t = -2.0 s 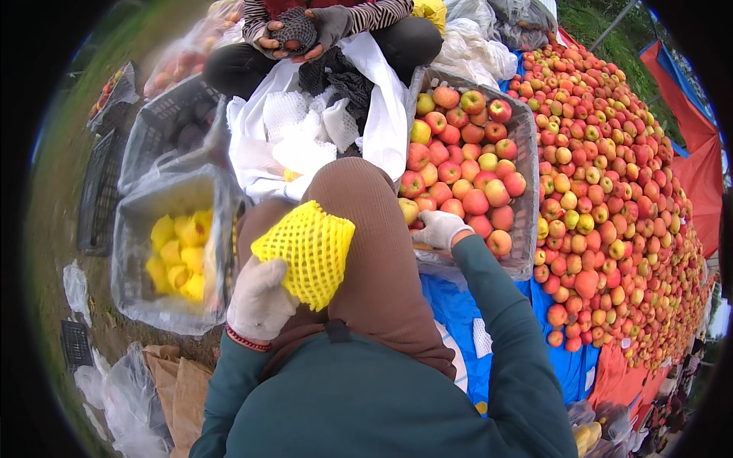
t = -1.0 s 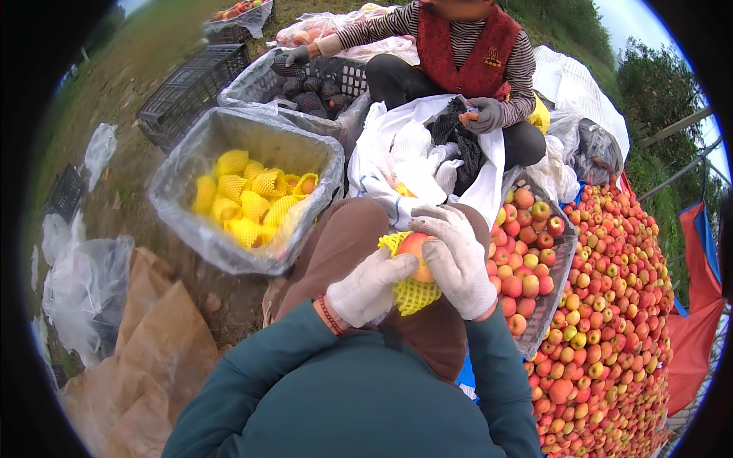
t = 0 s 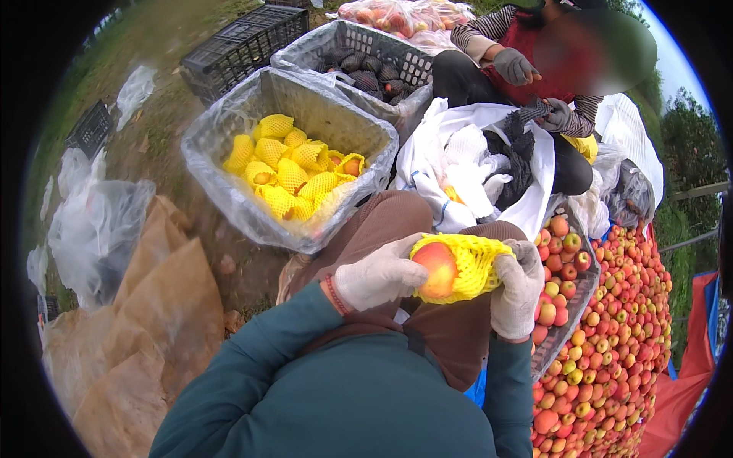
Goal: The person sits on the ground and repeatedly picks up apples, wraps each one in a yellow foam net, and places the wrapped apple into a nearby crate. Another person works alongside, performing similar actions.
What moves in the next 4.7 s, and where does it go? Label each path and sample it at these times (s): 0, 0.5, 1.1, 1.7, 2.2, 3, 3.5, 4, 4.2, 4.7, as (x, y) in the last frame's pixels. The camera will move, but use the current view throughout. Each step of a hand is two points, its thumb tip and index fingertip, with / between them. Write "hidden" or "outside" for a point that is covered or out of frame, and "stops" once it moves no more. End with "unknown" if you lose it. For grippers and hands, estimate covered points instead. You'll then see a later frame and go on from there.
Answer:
yellow foam net: (460, 268) (447, 239) (407, 210) (241, 153) stops
red-yellow apple: (436, 269) (440, 246) (389, 199) (239, 151) hidden hidden hidden hidden hidden hidden
left hand: (428, 273)/(452, 247) (441, 259)/(438, 213) (405, 210)/(403, 171) (239, 166)/(233, 144) (300, 231)/(299, 218) (312, 261)/(303, 244) (300, 263)/(299, 244) (323, 252)/(322, 229) (319, 241)/(330, 238) (352, 247)/(364, 249)
right hand: (501, 259)/(506, 252) (474, 247)/(486, 244) (443, 242)/(446, 227) (491, 182)/(474, 168) (641, 349)/(628, 399) (444, 369)/(443, 372) (442, 364)/(441, 367) (460, 370)/(457, 370) (468, 369)/(466, 369) (416, 430)/(416, 430)

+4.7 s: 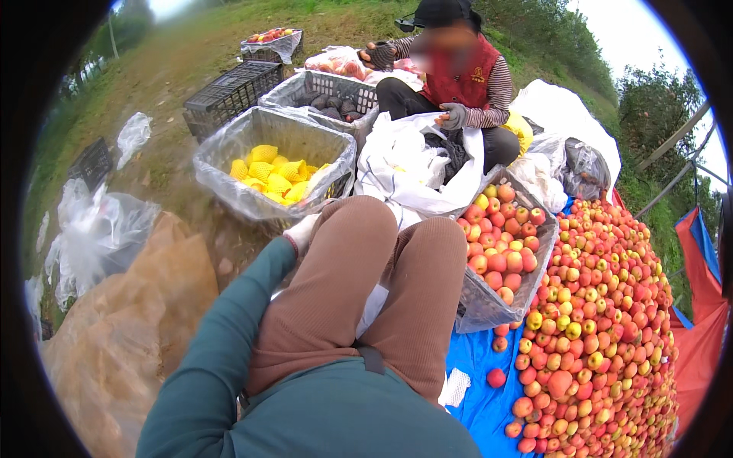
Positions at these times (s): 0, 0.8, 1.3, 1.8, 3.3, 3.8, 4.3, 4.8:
yellow foam net: hidden hidden hidden hidden (387, 166) (395, 190) (430, 149) (426, 141)
white woven sack of foam nets: (418, 164) (418, 171) (406, 191) (410, 190) (407, 189) (409, 194) (409, 173) (409, 173)
left hand: (328, 213)/(338, 220) (434, 165)/(440, 167) (363, 233)/(348, 233) (378, 223)/(368, 229) (382, 219)/(377, 222) (384, 215)/(380, 219) (413, 120)/(415, 114) (418, 126)/(424, 128)
right hand: (420, 406)/(420, 407) (441, 182)/(441, 183) (383, 240)/(382, 247) (451, 168)/(453, 168) (408, 164)/(405, 165) (405, 189)/(405, 184) (434, 146)/(439, 148) (440, 136)/(434, 129)

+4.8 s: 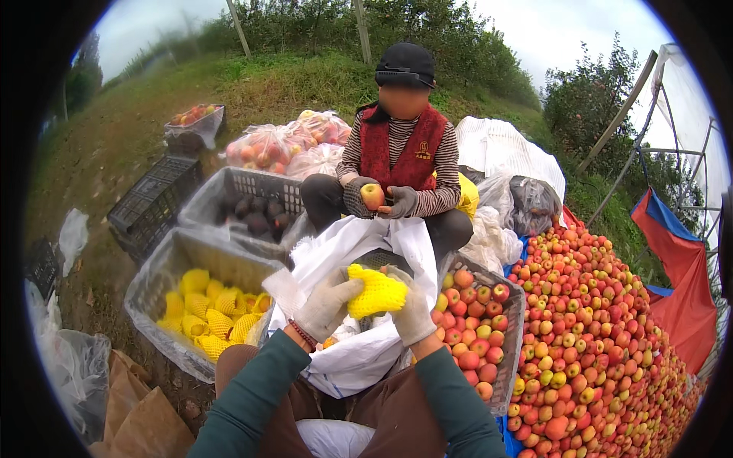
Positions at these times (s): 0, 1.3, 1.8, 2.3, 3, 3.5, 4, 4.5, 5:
yellow foam net: (376, 292) (375, 335) (373, 321) (380, 326) (369, 317) (391, 316) (334, 281) (344, 285) (323, 277)
red apple: hidden hidden (475, 359) (456, 325) (363, 294) (395, 321) (327, 282) (339, 282) (316, 284)
left hand: (363, 282)/(370, 272) (329, 304)/(365, 290) (327, 301)/(358, 298) (376, 313)/(390, 310) (338, 277)/(370, 280) (361, 317)/(393, 296) (356, 286)/(342, 255) (333, 284)/(337, 254) (317, 265)/(327, 245)
right hand: (392, 280)/(382, 268) (363, 306)/(350, 292) (463, 359)/(473, 351) (473, 310)/(448, 306) (376, 303)/(357, 302) (439, 300)/(436, 285) (363, 303)/(363, 296) (400, 275)/(402, 268) (410, 271)/(405, 263)

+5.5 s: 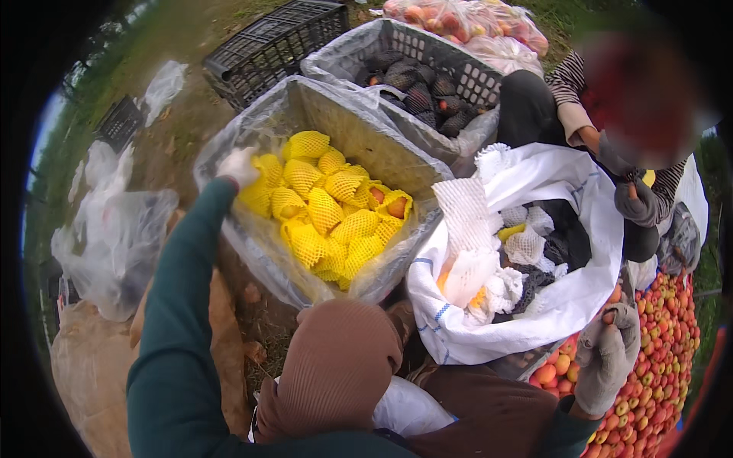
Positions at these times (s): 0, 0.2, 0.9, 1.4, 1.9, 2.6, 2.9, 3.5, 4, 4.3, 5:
yellow foam net: (262, 181) (249, 199) (248, 185) stops
yellow foam net: (511, 231) (511, 231) (500, 233) (603, 376) (524, 328) (576, 341) (581, 408) outside (557, 351) (558, 343) (558, 354)
red apple: hidden hidden hidden hidden hidden hidden hidden hidden (527, 379) (531, 376) (566, 334)
left hand: (253, 169)/(253, 153) (241, 196)/(246, 173) (424, 288)/(441, 277) (592, 310)/(609, 281) (551, 318)/(563, 293) (568, 320)/(581, 281) (565, 419)/(590, 374) outside/(573, 451) (591, 408)/(596, 347) (581, 349)/(581, 320) (568, 362)/(570, 339)
right hand: (613, 323)/(609, 312) (619, 286)/(613, 280) (509, 233)/(508, 223) (612, 304)/(604, 291) (582, 334)/(576, 305) (625, 339)/(616, 329) (627, 356)/(619, 351) (571, 457)/(579, 451) (521, 380)/(528, 366) (525, 379)/(535, 363) (597, 357)/(605, 317)

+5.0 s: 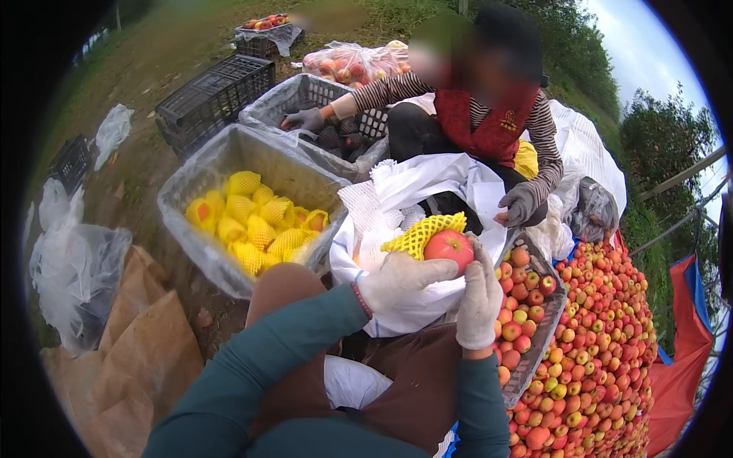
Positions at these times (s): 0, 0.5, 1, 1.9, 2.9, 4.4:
yellow foam net: (421, 237) (471, 288) (484, 268) (337, 197) (226, 202) hidden
red apple: (448, 253) (472, 285) (454, 268) (332, 191) hidden hidden
left hand: (452, 265)/(455, 258) (422, 275)/(463, 265) (453, 266)/(465, 234) (335, 198)/(338, 167) (226, 193)/(231, 173) (413, 269)/(420, 264)
right hand: (482, 264)/(482, 241) (476, 291)/(456, 276) (527, 274)/(537, 271) (463, 292)/(463, 287) (440, 267)/(443, 261) (445, 242)/(445, 238)

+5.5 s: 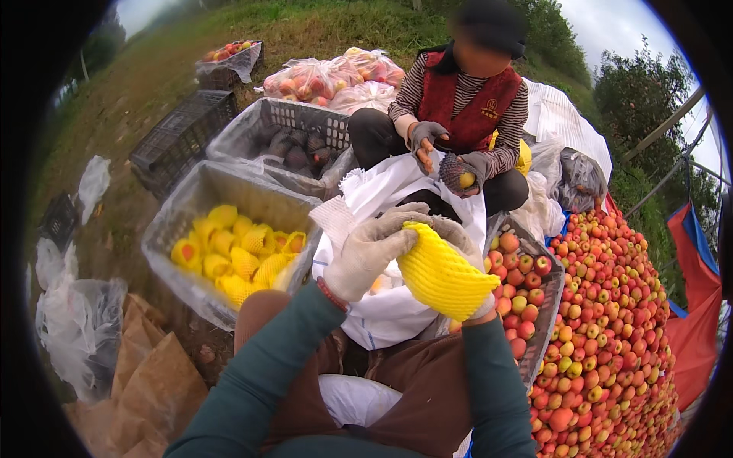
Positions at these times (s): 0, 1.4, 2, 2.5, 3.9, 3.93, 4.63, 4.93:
yellow foam net: (444, 275) (375, 232) (396, 311) (423, 270) (443, 275) (443, 278) (413, 246) (334, 204)
red-yellow apple: hidden hidden hidden (447, 318) (449, 277) (448, 283) (398, 250) (328, 196)
left hand: (411, 235)/(428, 221) (316, 240)/(390, 223) (328, 301)/(386, 253) (405, 248)/(418, 244) (382, 299)/(426, 261) (380, 302)/(426, 264) (389, 264)/(395, 222) (320, 210)/(326, 178)
right hand: (437, 234)/(427, 222) (380, 244)/(359, 240) (424, 263)/(418, 249) (442, 324)/(443, 311) (443, 287)/(433, 271) (446, 290)/(439, 274) (458, 260)/(469, 261) (464, 264)/(466, 258)

